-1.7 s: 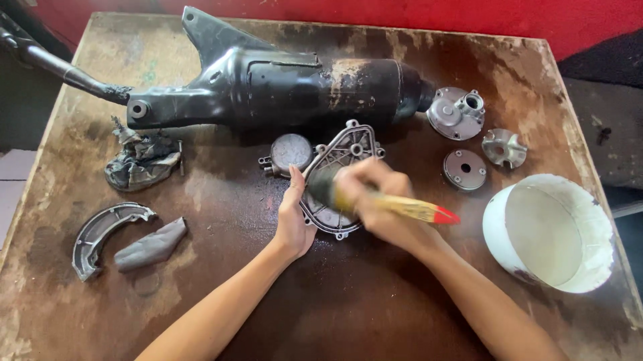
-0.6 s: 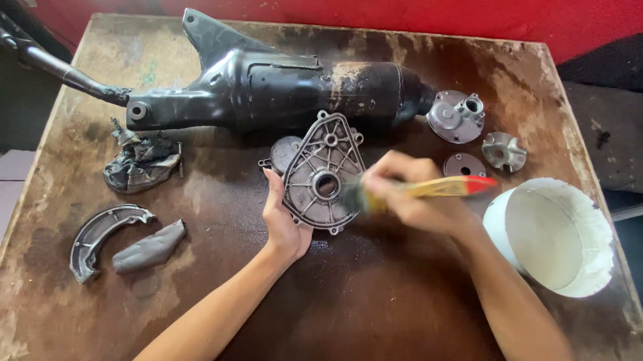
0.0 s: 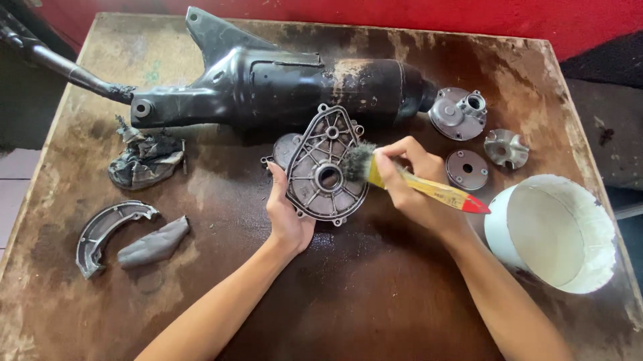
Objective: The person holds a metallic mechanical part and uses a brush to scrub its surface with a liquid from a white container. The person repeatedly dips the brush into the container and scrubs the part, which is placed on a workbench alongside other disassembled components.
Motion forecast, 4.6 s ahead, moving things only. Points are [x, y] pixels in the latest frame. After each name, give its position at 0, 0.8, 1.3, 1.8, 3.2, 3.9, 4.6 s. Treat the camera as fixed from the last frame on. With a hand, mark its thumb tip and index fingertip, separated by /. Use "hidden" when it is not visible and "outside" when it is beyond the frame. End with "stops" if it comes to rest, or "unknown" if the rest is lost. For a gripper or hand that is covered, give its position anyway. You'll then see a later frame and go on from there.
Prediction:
ribbed silver gearbox cover: [328, 168] [334, 174] [339, 174] [330, 170] stops
yellow paintbrush with red tip: [414, 183] [412, 195] [416, 190] [415, 202] [403, 207] [415, 199] [418, 191]
left hand: [270, 165]/[310, 148] [278, 167]/[318, 155] [285, 167]/[320, 156] [275, 162]/[315, 150] [276, 157]/[315, 147] [275, 162]/[302, 151] [276, 161]/[316, 152]
right hand: [378, 162]/[378, 163] [379, 164]/[379, 162] [386, 167]/[385, 168] [381, 185]/[380, 187] [379, 183]/[381, 184] [403, 172]/[399, 173] [386, 177]/[386, 179]

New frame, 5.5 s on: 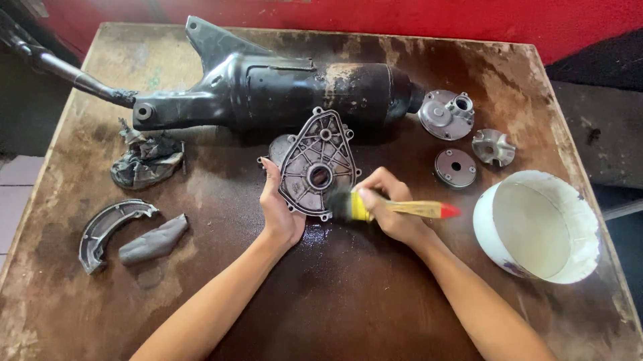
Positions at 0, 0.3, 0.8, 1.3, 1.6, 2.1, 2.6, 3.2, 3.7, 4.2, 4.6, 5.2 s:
ribbed silver gearbox cover: [318, 167] [320, 166] [318, 163] [323, 166] [328, 169] [336, 178] [334, 173] [334, 177] [341, 180] stops
yellow paintbrush with red tip: [393, 208] [388, 210] [382, 215] [377, 220] [375, 219] [370, 222] [382, 204] [370, 218] [370, 222] [374, 215] [387, 200] [385, 206]
left hand: [260, 159]/[304, 148] [261, 161]/[301, 147] [261, 159]/[302, 145] [267, 160]/[308, 147] [277, 165]/[301, 152] [285, 168]/[325, 166] [286, 165]/[323, 153] [286, 166]/[325, 161] [294, 171]/[328, 169] [297, 168]/[337, 167] [296, 169]/[331, 160] [296, 169]/[332, 160]
right hand: [371, 184]/[369, 185] [357, 198]/[357, 196] [354, 198]/[355, 194] [354, 196]/[357, 193] [349, 205]/[353, 195] [353, 192]/[358, 185] [370, 170]/[375, 161] [353, 190]/[356, 180] [351, 194]/[354, 183] [361, 181]/[364, 171] [359, 183]/[357, 173] [365, 179]/[362, 169]

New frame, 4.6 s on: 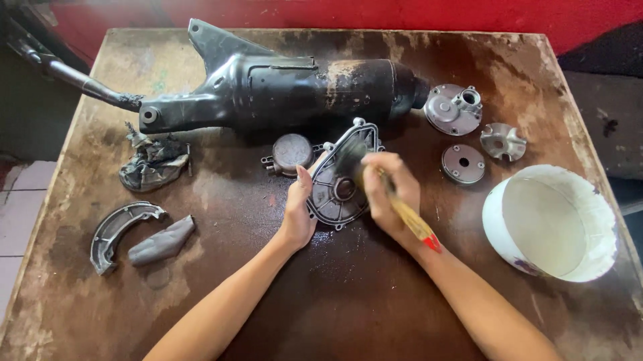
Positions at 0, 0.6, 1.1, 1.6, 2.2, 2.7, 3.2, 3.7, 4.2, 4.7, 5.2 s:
ribbed silver gearbox cover: [344, 176] [342, 177] [342, 178] [341, 174] [342, 173] [343, 178] [338, 178] [333, 169] [331, 169] [337, 172] [344, 179]
yellow paintbrush with red tip: [389, 197] [386, 202] [389, 200] [387, 207] [391, 203] [380, 212] [385, 214] [401, 209] [409, 202] [400, 186] [404, 175]
left hand: [297, 166]/[333, 157] [296, 166]/[333, 156] [295, 167]/[333, 158] [293, 165]/[332, 162] [296, 165]/[333, 161] [296, 165]/[335, 159] [291, 165]/[327, 161] [279, 162]/[317, 151] [276, 162]/[317, 150] [287, 164]/[323, 155] [291, 172]/[329, 161]
right hand: [360, 179]/[358, 169] [366, 175]/[363, 165] [365, 181]/[367, 170] [353, 187]/[359, 177] [360, 181]/[365, 171] [361, 186]/[368, 175] [370, 183]/[372, 177] [385, 180]/[383, 175] [402, 168]/[402, 165] [391, 156]/[394, 149] [385, 146]/[392, 136]

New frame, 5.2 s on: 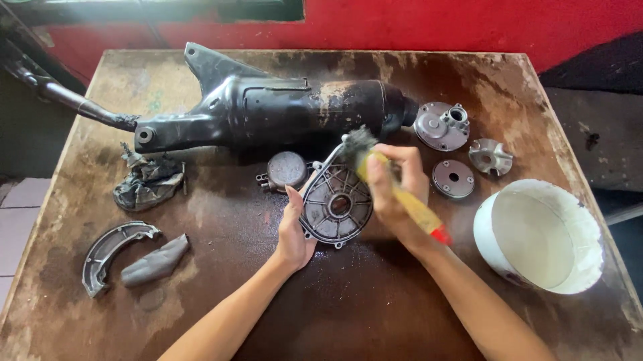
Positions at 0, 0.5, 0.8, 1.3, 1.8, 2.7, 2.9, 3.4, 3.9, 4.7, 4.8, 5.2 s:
yellow paintbrush with red tip: [395, 190] [378, 198] [390, 194] [402, 187] [399, 188] [388, 210] [405, 198] [409, 201] [405, 201] [603, 187] [555, 183] [371, 208]
left hand: [286, 188]/[323, 177] [283, 183]/[323, 174] [285, 186]/[324, 176] [287, 195]/[328, 186] [286, 192]/[323, 176] [275, 189]/[317, 176] [277, 191]/[317, 177] [275, 189]/[317, 174] [273, 185]/[316, 175] [279, 175]/[315, 166] [281, 175]/[318, 168] [286, 183]/[323, 180]
right hand: [376, 162]/[382, 153] [339, 186]/[344, 176] [366, 164]/[373, 154] [378, 157]/[377, 153] [364, 169]/[365, 167] [375, 171]/[378, 166] [388, 161]/[389, 159] [387, 170]/[386, 167] [387, 176]/[387, 173] [546, 168]/[542, 169] [503, 161]/[496, 161] [338, 186]/[341, 182]

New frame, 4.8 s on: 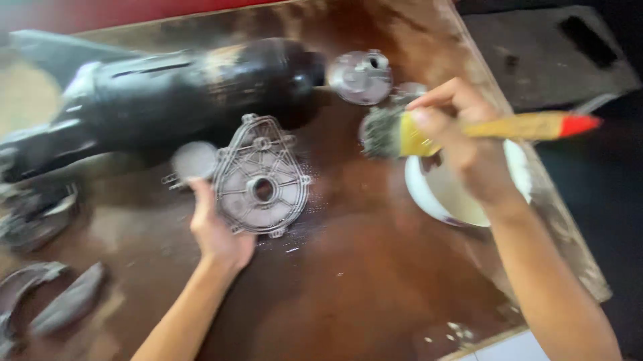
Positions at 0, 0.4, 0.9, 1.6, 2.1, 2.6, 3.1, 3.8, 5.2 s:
ribbed silver gearbox cover: [261, 179] [264, 184] [262, 182] [272, 180] [265, 180] [261, 179] [243, 178] [245, 183] [269, 184]
yellow paintbrush with red tip: [477, 129] [293, 195] [297, 188] [319, 165] [316, 170] [312, 186] [339, 184] [315, 197] [308, 191]
left hand: [190, 176]/[239, 157] [202, 182]/[248, 168] [205, 182]/[248, 165] [211, 185]/[243, 166] [205, 184]/[246, 165] [199, 182]/[245, 162] [174, 189]/[223, 159] [179, 185]/[231, 161] [210, 183]/[253, 168]
right hand: [422, 115]/[417, 114] [250, 179]/[256, 172] [260, 164]/[260, 156] [269, 155]/[266, 154] [270, 163]/[268, 156] [272, 182]/[268, 176] [303, 181]/[297, 179] [287, 169]/[285, 164] [267, 180]/[257, 167]

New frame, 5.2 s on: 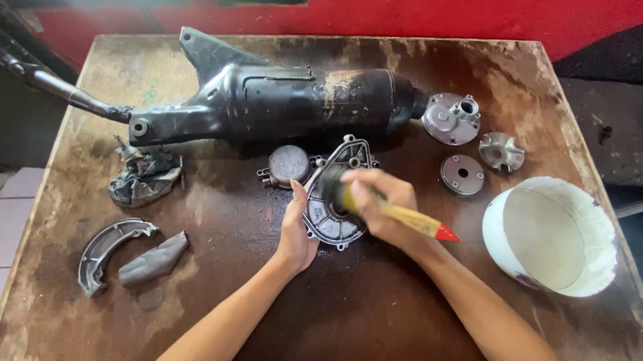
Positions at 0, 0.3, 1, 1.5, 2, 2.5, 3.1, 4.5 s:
ribbed silver gearbox cover: [342, 196] [341, 191] [332, 197] [333, 194] [326, 188] [332, 196] [352, 205] [328, 189]
yellow paintbrush with red tip: [387, 210] [386, 210] [405, 215] [413, 215] [407, 221] [427, 199] [403, 201] [368, 232]
left hand: [293, 183]/[329, 179] [289, 182]/[321, 174] [285, 181]/[324, 174] [279, 181]/[321, 171] [268, 178]/[313, 166] [283, 179]/[290, 155] [331, 186]/[332, 160] [289, 174]/[334, 174]
right hand: [352, 192]/[345, 178] [355, 189]/[348, 180] [385, 181]/[378, 179] [386, 185]/[380, 182] [381, 203]/[371, 201] [406, 179]/[392, 178] [408, 176]/[386, 175] [349, 198]/[351, 189]

